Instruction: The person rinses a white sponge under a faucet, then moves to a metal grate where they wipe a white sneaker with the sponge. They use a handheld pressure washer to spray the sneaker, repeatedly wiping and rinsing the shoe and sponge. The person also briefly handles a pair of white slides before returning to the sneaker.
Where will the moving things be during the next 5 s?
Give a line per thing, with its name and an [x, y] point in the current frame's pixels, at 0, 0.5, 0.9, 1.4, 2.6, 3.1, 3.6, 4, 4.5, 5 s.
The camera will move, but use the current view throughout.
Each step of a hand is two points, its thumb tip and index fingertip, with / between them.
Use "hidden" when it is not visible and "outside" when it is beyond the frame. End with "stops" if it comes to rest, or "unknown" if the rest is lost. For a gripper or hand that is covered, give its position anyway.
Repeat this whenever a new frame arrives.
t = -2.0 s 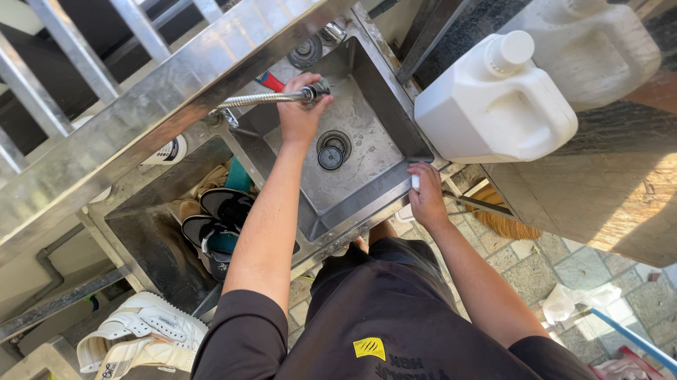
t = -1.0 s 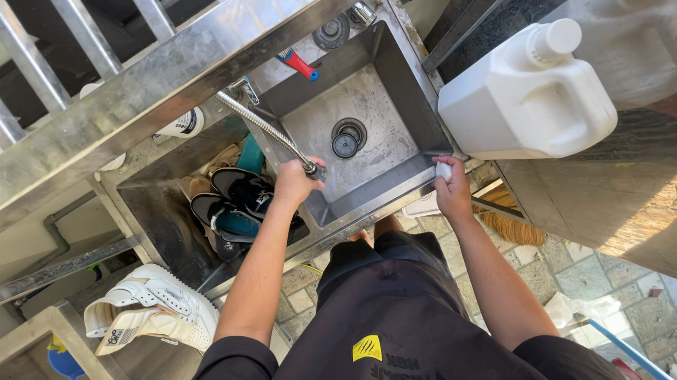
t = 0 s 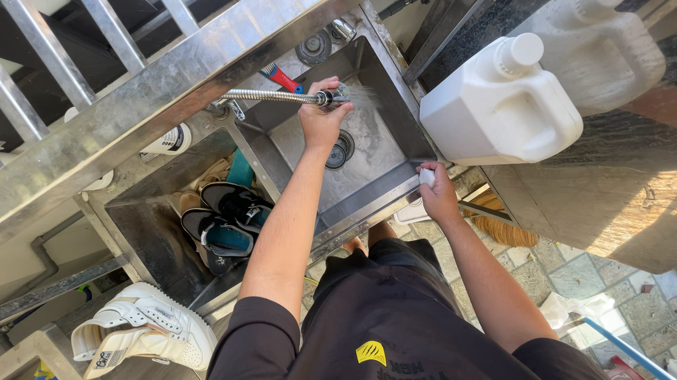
flexible chrome faucet sprayer: [328, 97] [319, 107] [323, 131] [317, 164] [336, 103] [307, 154] [328, 169] [337, 117] [352, 84] [333, 125]
white sponge: [426, 177] [421, 174] [430, 166] [427, 158] [417, 171] [417, 171] [427, 163] [426, 162] [432, 160] [404, 128]
left hand: [352, 106]/[338, 86] [341, 113]/[329, 93] [345, 141]/[339, 121] [327, 179]/[331, 161] [357, 107]/[342, 87] [314, 159]/[314, 142] [349, 186]/[343, 159] [368, 128]/[352, 103] [379, 90]/[359, 67] [307, 165]/[300, 154]
right hand: [425, 186]/[424, 168] [420, 182]/[418, 166] [428, 175]/[427, 159] [426, 165]/[424, 148] [411, 186]/[418, 152] [414, 185]/[418, 151] [424, 177]/[432, 143] [427, 176]/[431, 147] [432, 175]/[438, 146] [414, 110]/[402, 110]

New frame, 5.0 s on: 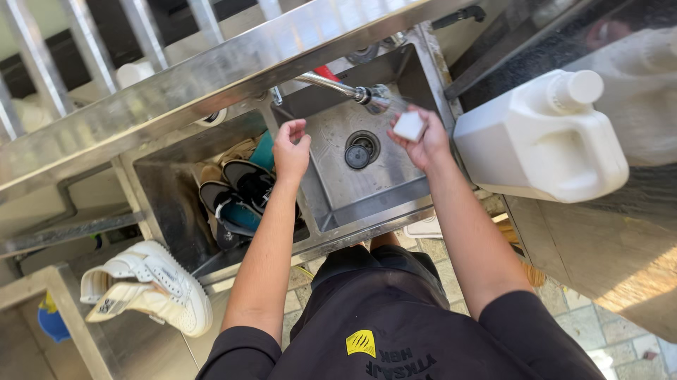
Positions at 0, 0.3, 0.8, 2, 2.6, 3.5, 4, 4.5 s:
white sponge: [408, 127] [373, 110] [360, 114] [374, 143] [375, 129] [377, 108] hidden hidden
round metal drain stopper: [358, 156] [358, 156] [358, 156] [358, 156] [316, 104] [337, 94] [333, 97] [342, 112]
left hand: [308, 136]/[303, 122] [287, 192]/[284, 186] [282, 212]/[279, 205] [279, 203]/[275, 196] [270, 205]/[266, 199] [268, 201]/[265, 194] [269, 202]/[267, 195] [275, 202]/[266, 191]
right hand: [423, 111]/[411, 109] [383, 74]/[370, 92] [358, 80]/[350, 89] [367, 140]/[379, 140] [359, 129]/[335, 109] [366, 98]/[358, 75] [365, 106]/[362, 83] [367, 116]/[370, 86]

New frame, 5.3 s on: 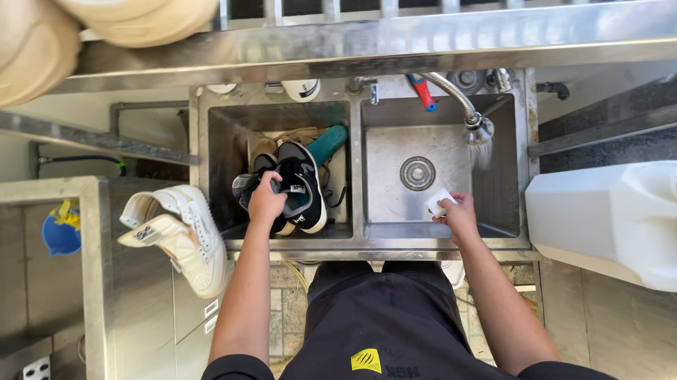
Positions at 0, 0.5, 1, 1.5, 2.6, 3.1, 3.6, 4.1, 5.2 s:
white sponge: [439, 203] [382, 167] [316, 152] hidden outside outside outside [328, 374] [275, 295]
pair of black and grey sneakers: [284, 189] [240, 171] [132, 208] [21, 199] [235, 206] [273, 211] [286, 213] [289, 220] [290, 213]
white high-top sneaker: [180, 236] [180, 236] [180, 236] [161, 91] [448, 331] outside [418, 374] [350, 330] [335, 279]
left hand: [283, 197]/[277, 180] [250, 188]/[261, 167] [167, 226]/[174, 217] [72, 236]/[74, 225] [228, 217]/[231, 216] [266, 220]/[259, 204] [291, 218]/[272, 214] [289, 232]/[276, 218] [286, 233]/[266, 235]
right hand: [439, 201]/[447, 193] [381, 167]/[390, 154] [322, 139]/[316, 139] [142, 86]/[140, 45] [436, 369]/[445, 364] outside outside [351, 361]/[357, 356] [290, 273]/[292, 271]

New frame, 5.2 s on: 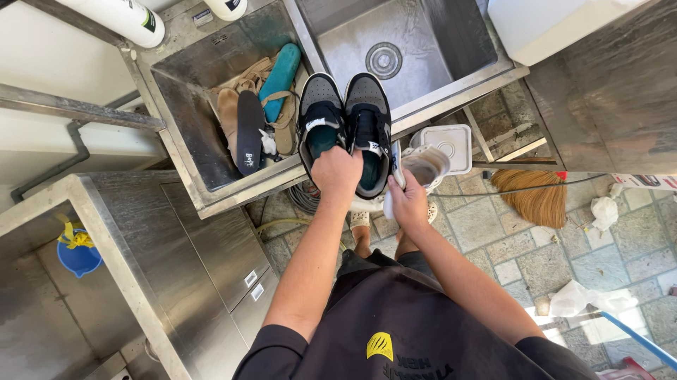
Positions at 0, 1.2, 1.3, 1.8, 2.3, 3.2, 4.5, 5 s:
white sponge: [389, 204] [511, 251] [534, 262] outside outside outside outside outside
pair of black and grey sneakers: [345, 134] [349, 134] [355, 123] stops
white high-top sneaker: [417, 172] [510, 229] [536, 237] outside outside outside outside outside
left hand: [359, 147]/[342, 164] [370, 169]/[346, 153] [386, 176]/[367, 155] [571, 268]/[558, 249] outside/[671, 209] outside outside [673, 85]/[621, 72]
right hand: [389, 178]/[388, 175] [531, 238]/[533, 235] [559, 253]/[564, 250] outside outside outside outside outside

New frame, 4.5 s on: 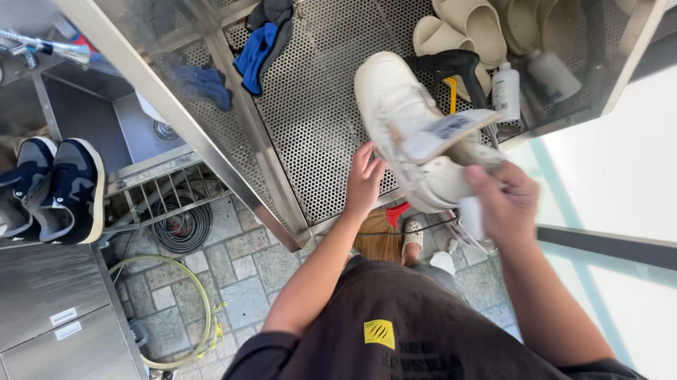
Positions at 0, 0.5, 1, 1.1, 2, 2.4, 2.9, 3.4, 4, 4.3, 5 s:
white sponge: [472, 217] [385, 201] [476, 127] [478, 117] [473, 123] [474, 125] stops
white high-top sneaker: [420, 132] [346, 147] [364, 105] stops
small white plastic bottle: [506, 93] [506, 93] [506, 93] [506, 93] [571, 127] [560, 143] [591, 108] [586, 131] [586, 210] [566, 191] hidden
pair of off-white slides: [460, 37] [460, 37] [460, 37] [460, 37] [460, 37] [460, 37] [471, 45] [486, 15] [469, 7] outside [480, 114]
left hand: [377, 166]/[370, 149] [353, 181]/[324, 168] [424, 153]/[410, 143] [444, 154]/[434, 135] [509, 107]/[510, 93] [519, 61]/[527, 46] [481, 71]/[480, 42] [494, 28]/[491, 20] [497, 5]/[463, 14] outside [462, 129]/[460, 119]
right hand: [473, 174]/[485, 195] [369, 185]/[380, 177] [491, 104]/[494, 105] [506, 91]/[510, 85] [558, 125]/[591, 105] [549, 148]/[580, 126] [589, 117]/[636, 74] [582, 135]/[629, 105] [585, 204]/[616, 209] [570, 199]/[603, 218] [523, 146]/[522, 145]

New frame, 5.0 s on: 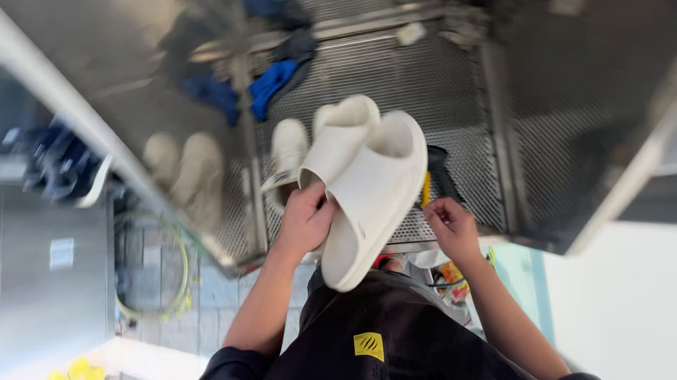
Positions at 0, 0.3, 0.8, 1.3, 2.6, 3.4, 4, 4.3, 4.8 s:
white sponge: [395, 188] [395, 188] [395, 188] [395, 188] [395, 188] [403, 197] [473, 165] [479, 180] [479, 180]
white high-top sneaker: [324, 119] [324, 119] [324, 119] [324, 119] [324, 119] [324, 119] [324, 119] [320, 169] [329, 174]
pair of off-white slides: [363, 185] [235, 331] [54, 349] outside hidden hidden hidden hidden hidden
left hand: [335, 200]/[338, 189] [222, 340]/[230, 318] [82, 357]/[79, 362] outside unknown
right hand: [428, 212]/[429, 211] [372, 244]/[372, 240] [261, 304]/[259, 305] [220, 343]/[214, 339] [321, 279]/[325, 270] [405, 206]/[410, 194] [462, 167]/[476, 152] [428, 168]/[436, 161] [366, 212]/[361, 194]

